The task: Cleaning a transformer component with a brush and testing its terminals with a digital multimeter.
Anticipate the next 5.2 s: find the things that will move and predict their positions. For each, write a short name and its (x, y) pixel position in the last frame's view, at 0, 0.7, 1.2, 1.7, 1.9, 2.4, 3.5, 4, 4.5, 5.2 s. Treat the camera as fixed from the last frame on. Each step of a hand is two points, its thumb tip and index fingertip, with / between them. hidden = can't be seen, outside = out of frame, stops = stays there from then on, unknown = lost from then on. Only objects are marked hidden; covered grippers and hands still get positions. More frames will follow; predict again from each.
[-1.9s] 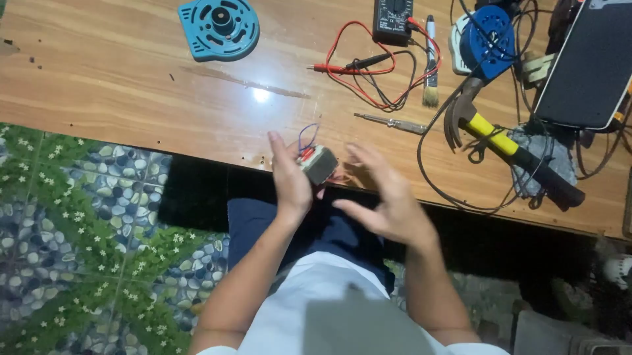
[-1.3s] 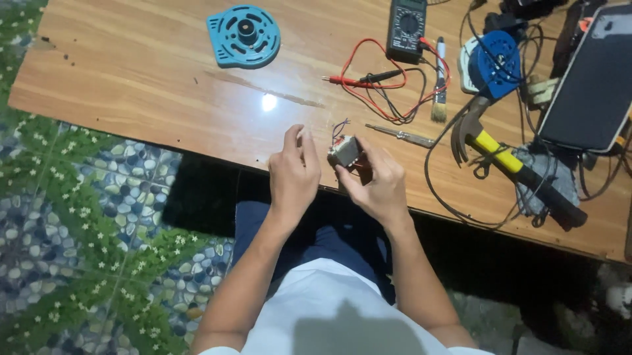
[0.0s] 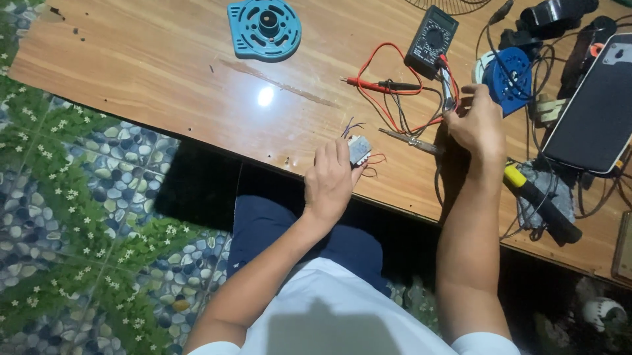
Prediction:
small grey transformer with wires: (358, 150) (360, 152) (354, 148) (356, 153) (355, 154) (343, 161) (335, 157) (324, 162) (327, 161) (329, 163)
paintbrush with grey and black handle: (447, 93) (479, 103) (413, 129) (423, 122) (420, 121) (412, 142) (394, 143) (384, 142) (393, 127) (393, 132)
left hand: (366, 169)/(341, 143) (362, 167)/(338, 139) (360, 175)/(338, 147) (364, 169)/(341, 145) (362, 169)/(340, 148) (366, 174)/(341, 147) (359, 165)/(329, 143) (348, 172)/(320, 144) (342, 175)/(316, 139) (330, 178)/(318, 140)
right hand: (451, 113)/(468, 92) (466, 126)/(482, 117) (384, 146)/(392, 137) (388, 122)/(400, 126) (392, 126)/(397, 128) (390, 147)/(384, 149) (368, 148)/(367, 149) (354, 147)/(358, 149) (365, 150)/(374, 132) (319, 180)/(319, 178)

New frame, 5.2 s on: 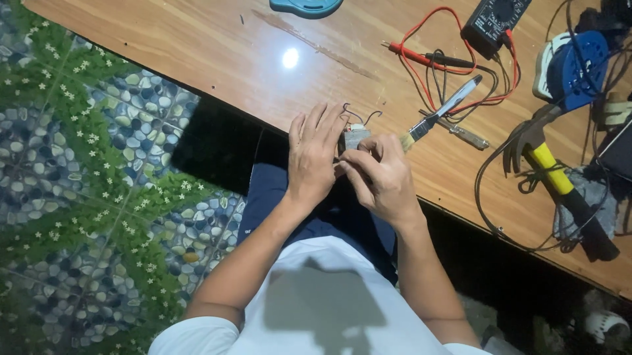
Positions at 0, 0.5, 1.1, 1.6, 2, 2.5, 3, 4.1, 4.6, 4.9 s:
clear-handled tester screwdriver: (457, 130) (457, 130) (457, 130) (457, 130) (457, 130) (457, 130) (457, 130) (408, 145) (469, 139) (468, 124)
left hand: (353, 155)/(346, 111) (358, 158)/(347, 115) (361, 157)/(346, 114) (361, 160)/(347, 117) (364, 162)/(348, 119) (364, 161)/(349, 120) (375, 157)/(345, 113) (366, 151)/(348, 125) stops
right hand: (343, 159)/(343, 157) (355, 156)/(348, 158) (359, 176)/(364, 176) (354, 177)/(353, 178) (354, 201)/(353, 196) (361, 184)/(363, 182) (447, 150)/(473, 131) (400, 147)/(405, 134) (462, 135)/(473, 123) (458, 136)/(484, 125)

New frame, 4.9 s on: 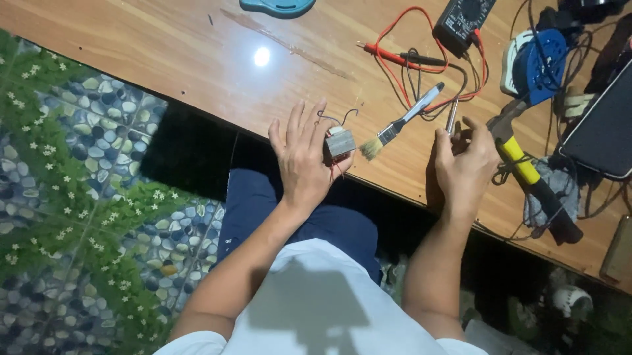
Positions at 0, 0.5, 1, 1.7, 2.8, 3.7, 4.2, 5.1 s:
small grey transformer with wires: (340, 145) (339, 144) (334, 144) (335, 144) (338, 144) (357, 129) stops
paintbrush with grey and black handle: (403, 120) (410, 118) (387, 137) (381, 137) (350, 136) (372, 134) (409, 136) (501, 115)
clear-handled tester screwdriver: (452, 120) (474, 118) stops
left hand: (355, 149)/(334, 126) (354, 151)/(332, 126) (355, 149)/(332, 126) (359, 155)/(332, 124) (345, 164)/(324, 118) (348, 165)/(323, 111) (362, 154)/(338, 112) (376, 137)/(345, 112)
right hand: (439, 131)/(463, 119) (408, 114)/(418, 106) (385, 140)/(399, 128) (393, 131)/(410, 126) (349, 154)/(344, 128) (370, 140)/(360, 129) (417, 113)/(407, 115) (440, 103)/(431, 108)

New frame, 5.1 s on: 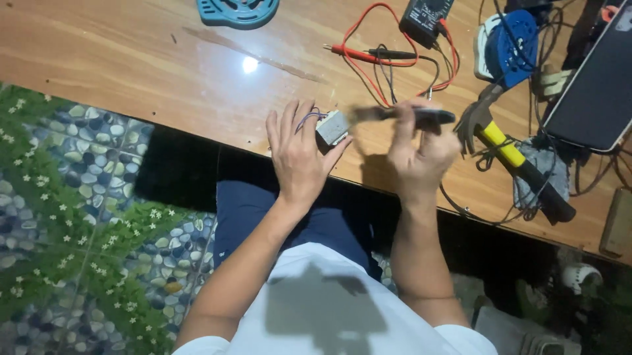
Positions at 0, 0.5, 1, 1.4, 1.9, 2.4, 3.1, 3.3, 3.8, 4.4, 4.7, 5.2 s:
small grey transformer with wires: (332, 128) (329, 129) (331, 128) (332, 129) (332, 127) (333, 125) (342, 118) (343, 117) (339, 121) (342, 120) (335, 122) (338, 127)
paintbrush with grey and black handle: (400, 114) (387, 121) (394, 122) (399, 114) (396, 105) (355, 127) (403, 128) (439, 131) (401, 112) (440, 107) (353, 122) (360, 126)
left hand: (353, 138)/(319, 116) (351, 138)/(319, 116) (350, 137)/(319, 117) (349, 137)/(319, 117) (349, 136)/(319, 116) (334, 132)/(320, 115) (351, 139)/(319, 104) (341, 141)/(315, 101) (340, 140)/(310, 96) (336, 140)/(316, 96) (334, 143)/(315, 98) (332, 151)/(314, 104)
right hand: (403, 99)/(396, 105) (386, 110)/(381, 117) (395, 109)/(382, 116) (400, 101)/(394, 104) (381, 102)/(379, 103) (319, 139)/(345, 131) (375, 112)/(373, 121) (472, 110)/(436, 121) (403, 97)/(409, 98) (431, 102)/(413, 99) (334, 139)/(335, 100) (332, 146)/(346, 112)

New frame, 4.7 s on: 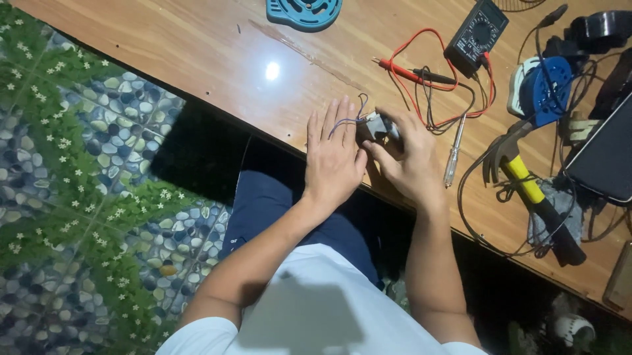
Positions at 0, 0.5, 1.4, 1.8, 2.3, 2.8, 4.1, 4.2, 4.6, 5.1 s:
small grey transformer with wires: (373, 127) (374, 133) (356, 141) (355, 142) (355, 141) (354, 140) (369, 146) stops
paintbrush with grey and black handle: (391, 129) (395, 135) (445, 149) (434, 130) (422, 130) (372, 145) (447, 139) (460, 140) (434, 141) (386, 145)
left hand: (362, 149)/(354, 103) (358, 157)/(352, 109) (363, 168)/(341, 145) (358, 160)/(335, 127) (362, 159)/(342, 127) (355, 162)/(342, 129) (369, 164)/(356, 129) (372, 163)/(357, 130) (368, 163)/(356, 128) (363, 168)/(360, 130)
right hand: (368, 144)/(378, 107) (364, 150)/(385, 120) (457, 135)/(439, 119) (450, 114)/(438, 117) (441, 107)/(418, 123) (349, 151)/(361, 146) (472, 124)/(463, 125) (482, 130)/(469, 126) (459, 127)/(448, 127) (372, 146)/(377, 142)

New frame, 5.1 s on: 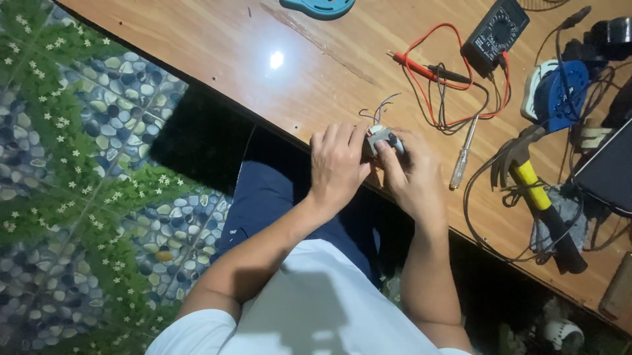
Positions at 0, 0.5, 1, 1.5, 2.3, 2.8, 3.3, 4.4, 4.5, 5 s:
paintbrush with grey and black handle: (395, 143) (405, 143) (456, 135) (474, 140) (409, 140) (400, 141) (472, 147) (468, 144) (447, 145) (435, 145)
left hand: (368, 164)/(368, 126) (362, 154)/(361, 118) (385, 182)/(369, 111) (393, 171)/(367, 120) (378, 182)/(368, 121) (358, 155)/(362, 126) (385, 158)/(361, 125) (385, 158)/(360, 129) (387, 161)/(362, 131) (352, 182)/(345, 162)
right hand: (381, 143)/(386, 139) (361, 150)/(396, 132) (441, 124)/(430, 119) (493, 129)/(479, 129) (390, 142)/(400, 128) (360, 148)/(396, 137) (499, 134)/(474, 125) (472, 141)/(469, 137) (448, 157)/(444, 148) (434, 168)/(437, 158)

